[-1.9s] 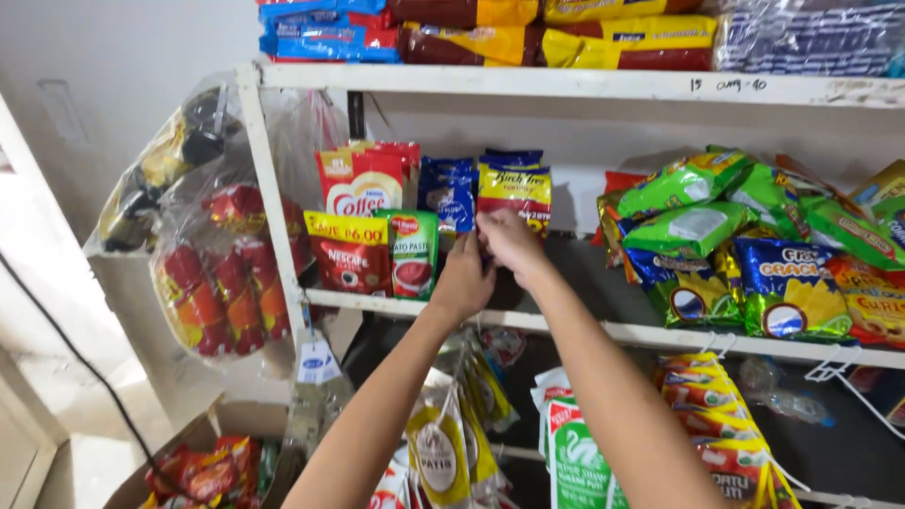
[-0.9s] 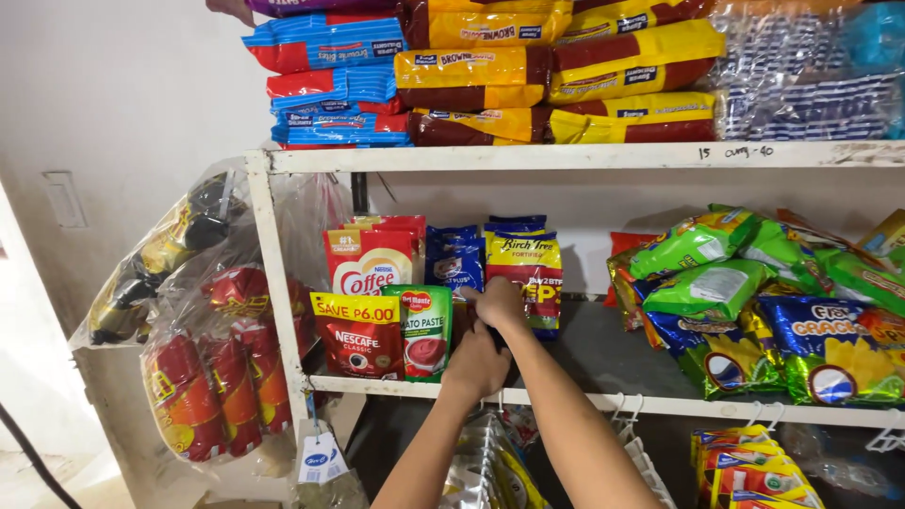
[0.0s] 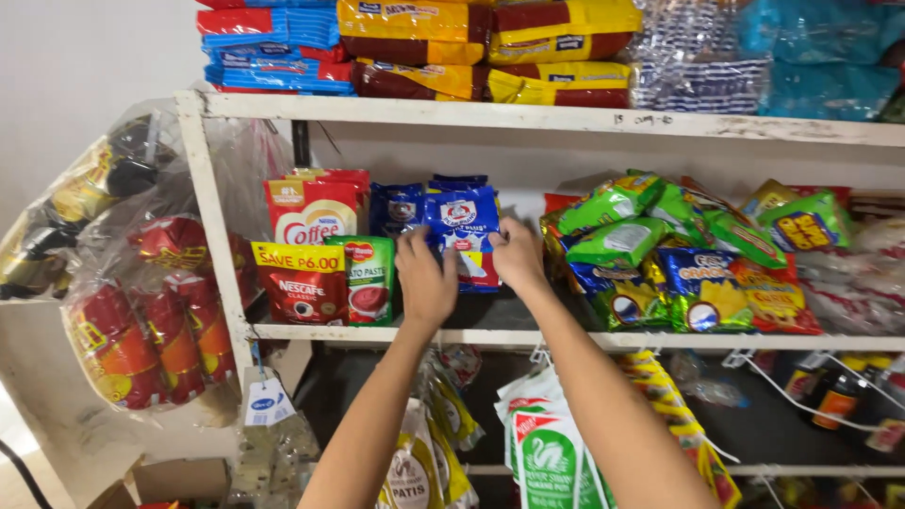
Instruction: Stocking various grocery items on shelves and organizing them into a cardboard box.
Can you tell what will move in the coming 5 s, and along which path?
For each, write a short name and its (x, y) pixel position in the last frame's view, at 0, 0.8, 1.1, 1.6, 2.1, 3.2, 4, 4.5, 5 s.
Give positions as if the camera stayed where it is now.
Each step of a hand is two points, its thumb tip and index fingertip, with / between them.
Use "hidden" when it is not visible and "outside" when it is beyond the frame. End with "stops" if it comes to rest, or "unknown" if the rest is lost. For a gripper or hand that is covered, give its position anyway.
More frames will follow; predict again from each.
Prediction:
blue Bear Brand Adult Plus pouch with red and yellow patch: (464, 238) (537, 263) (660, 308) outside outside outside outside outside outside
left hand: (453, 254)/(428, 228) (483, 201)/(490, 227) (609, 215)/(609, 243) (858, 324)/(846, 341) outside outside outside outside outside
right hand: (492, 233)/(499, 234) (591, 242)/(577, 238) (728, 287)/(683, 282) outside outside outside outside outside outside

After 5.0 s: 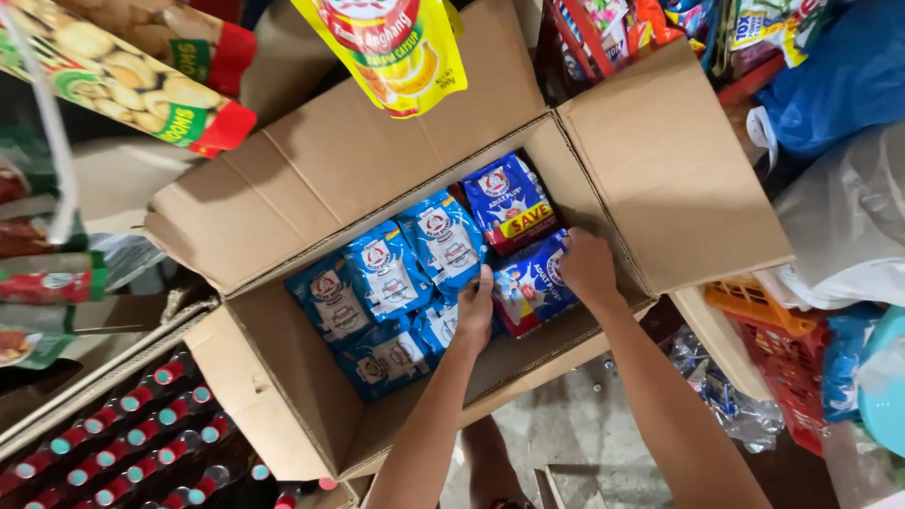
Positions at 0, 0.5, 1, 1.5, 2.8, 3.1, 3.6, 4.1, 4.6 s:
blue Bear Brand Adult Plus pouch with red and yellow patch: (534, 284) (524, 285) (531, 281) (533, 277) (564, 283) (564, 283) (564, 283) hidden hidden
left hand: (483, 270)/(495, 280) (491, 265)/(488, 265) (514, 272)/(498, 258) (536, 320)/(510, 259) (240, 423)/(329, 339) outside unknown
right hand: (564, 245)/(567, 246) (540, 247)/(539, 227) (532, 254)/(530, 240) (552, 293)/(532, 230) (425, 329)/(358, 303) outside unknown

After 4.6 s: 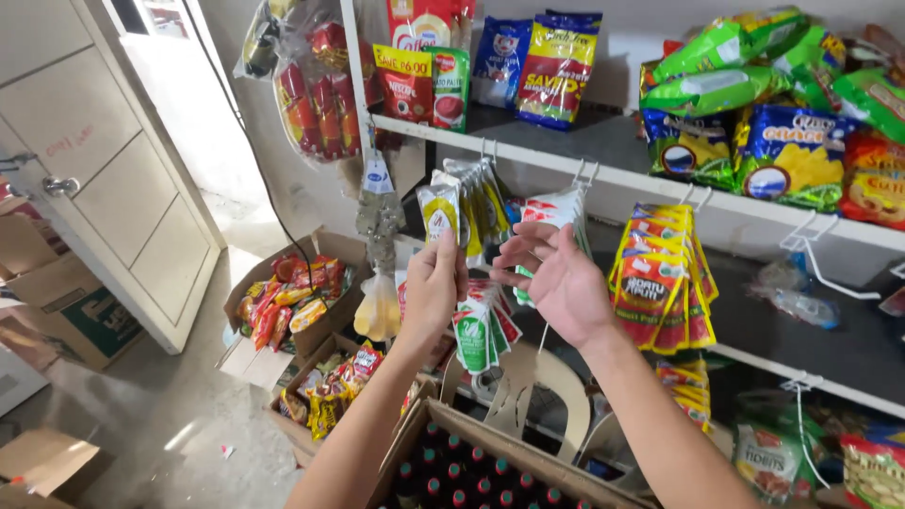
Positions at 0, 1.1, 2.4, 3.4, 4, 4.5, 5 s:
blue and white Bear Brand Adult Plus pouch: (501, 62) (501, 62) (479, 91) (503, 81) (497, 122) (524, 201) (629, 415)
left hand: (445, 230)/(460, 269) (506, 140)/(500, 120) (500, 140)/(476, 117) (489, 94)/(474, 83) (439, 79)/(471, 90) (463, 131)/(480, 140) (619, 290)/(633, 313)
right hand: (575, 223)/(521, 227) (486, 106)/(492, 102) (497, 72)/(498, 65) (519, 31)/(520, 40) (518, 41)/(519, 49) (545, 196)/(588, 169) (688, 445)/(750, 423)

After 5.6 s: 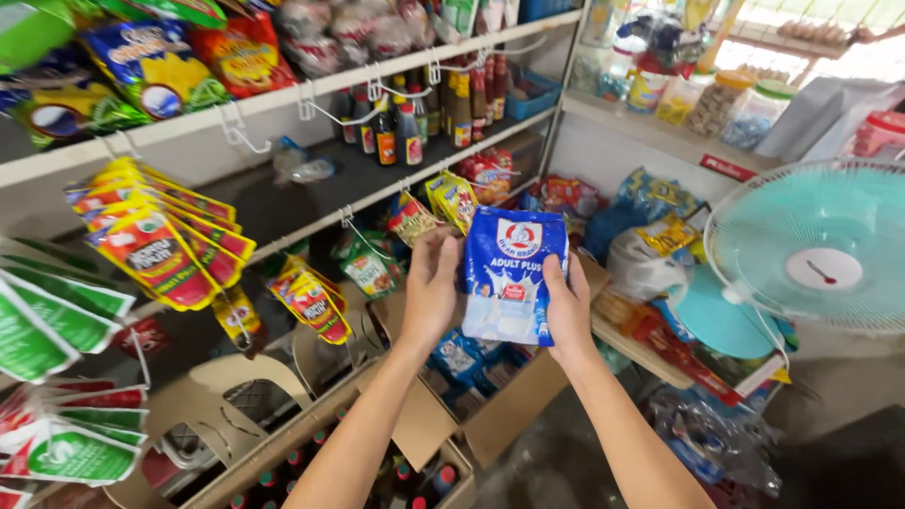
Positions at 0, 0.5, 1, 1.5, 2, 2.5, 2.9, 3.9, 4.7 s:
blue and white Bear Brand Adult Plus pouch: (515, 277) (542, 274) (519, 263) (494, 317) (494, 355) (490, 367) (489, 355) (487, 357) (507, 347)
left hand: (450, 240)/(451, 234) (518, 259)/(516, 248) (494, 277)/(492, 277) (461, 321)/(464, 330) (463, 362)/(470, 373) (468, 375)/(460, 389) (479, 367)/(458, 362) (495, 383)/(467, 361) (419, 345)/(407, 342)
right hand: (552, 258)/(542, 247) (574, 267)/(565, 263) (548, 266)/(545, 265) (509, 309)/(508, 311) (503, 348)/(505, 349) (500, 364)/(501, 362) (501, 356)/(501, 355) (508, 367)/(482, 347) (435, 326)/(430, 331)

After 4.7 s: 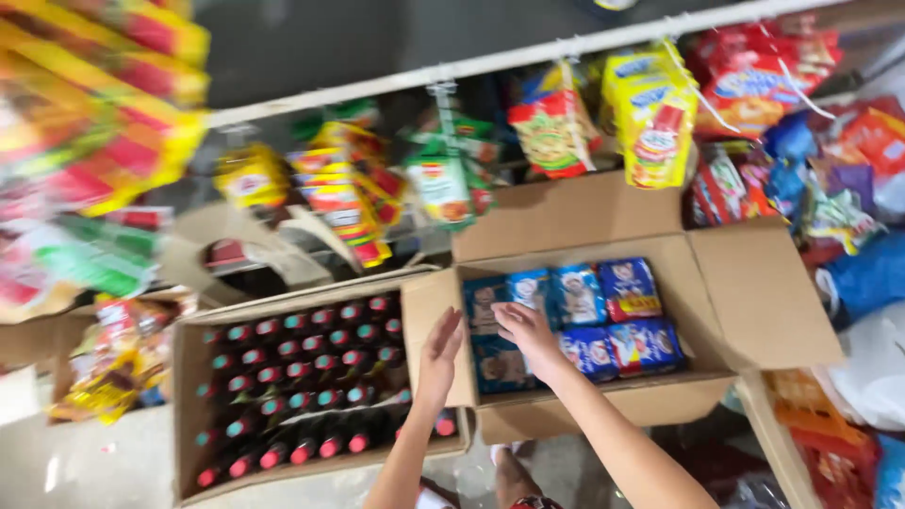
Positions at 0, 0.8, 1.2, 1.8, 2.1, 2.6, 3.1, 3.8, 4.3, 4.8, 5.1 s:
left hand: (459, 333)/(453, 312) outside outside outside outside outside outside outside unknown
right hand: (500, 313)/(494, 308) (68, 440)/(53, 423) outside outside outside outside outside outside unknown

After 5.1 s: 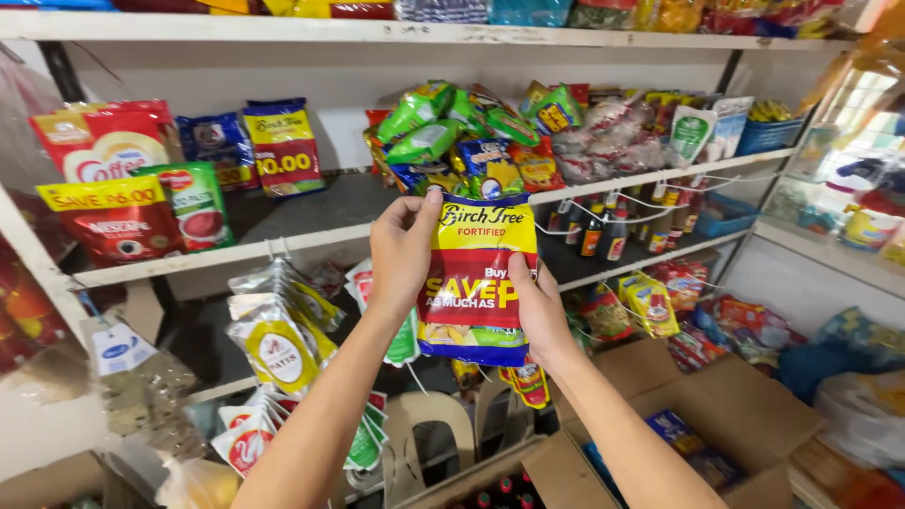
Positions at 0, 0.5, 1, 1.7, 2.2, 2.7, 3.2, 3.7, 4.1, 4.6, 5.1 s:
yellow and red Birch Tree milk pouch: (478, 280) (657, 395) (853, 424) (737, 427) (667, 453) outside outside outside outside outside outside
left hand: (432, 194)/(436, 216) (616, 309)/(607, 322) (794, 401)/(765, 378) (721, 426)/(709, 420) (644, 436)/(631, 436) (620, 497)/(600, 497) outside outside outside (623, 495)/(600, 477) (606, 416)/(599, 414)
right hand: (518, 255)/(500, 250) (691, 373)/(660, 365) (900, 416)/(853, 405) (779, 402)/(767, 404) (697, 438)/(695, 439) (655, 505)/(653, 499) outside outside outside (627, 480)/(624, 489) (640, 399)/(625, 412)

